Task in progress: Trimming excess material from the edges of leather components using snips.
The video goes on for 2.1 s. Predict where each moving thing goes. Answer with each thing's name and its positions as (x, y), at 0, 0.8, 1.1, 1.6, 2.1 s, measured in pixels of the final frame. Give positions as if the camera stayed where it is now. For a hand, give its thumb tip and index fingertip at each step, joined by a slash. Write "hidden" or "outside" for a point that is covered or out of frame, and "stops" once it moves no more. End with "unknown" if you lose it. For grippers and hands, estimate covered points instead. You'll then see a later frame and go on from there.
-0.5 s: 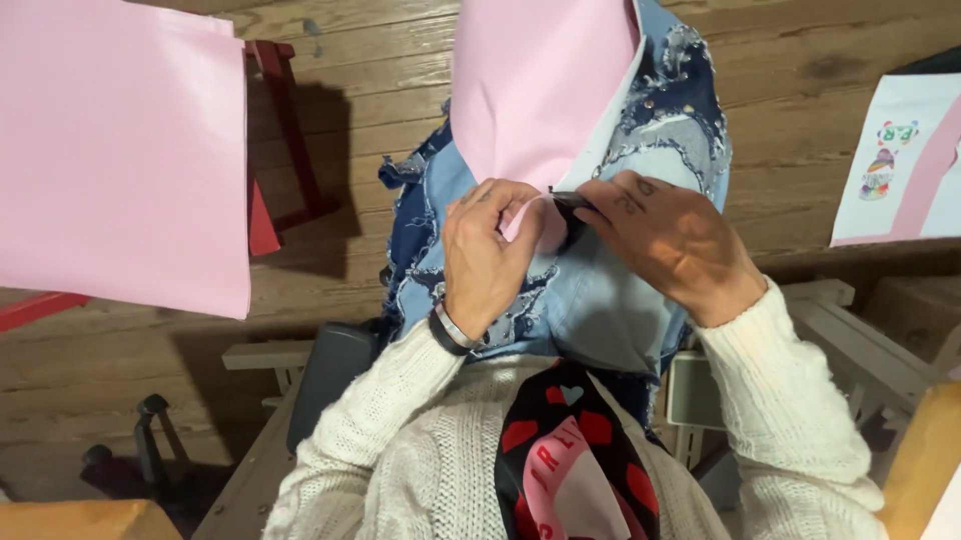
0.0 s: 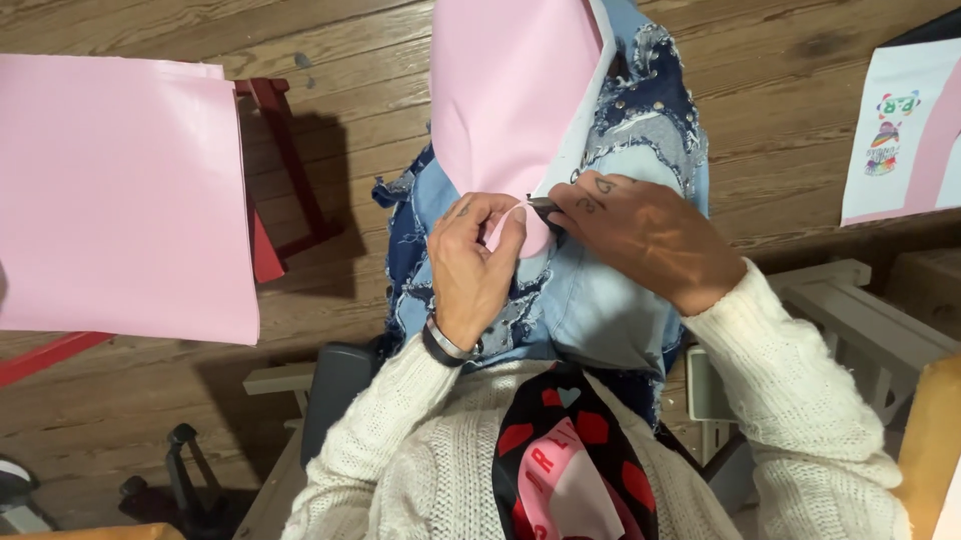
right hand: (552, 215)/(574, 211) (573, 213)/(565, 199) (568, 211)/(572, 203) (576, 208)/(576, 198) (561, 207)/(574, 196)

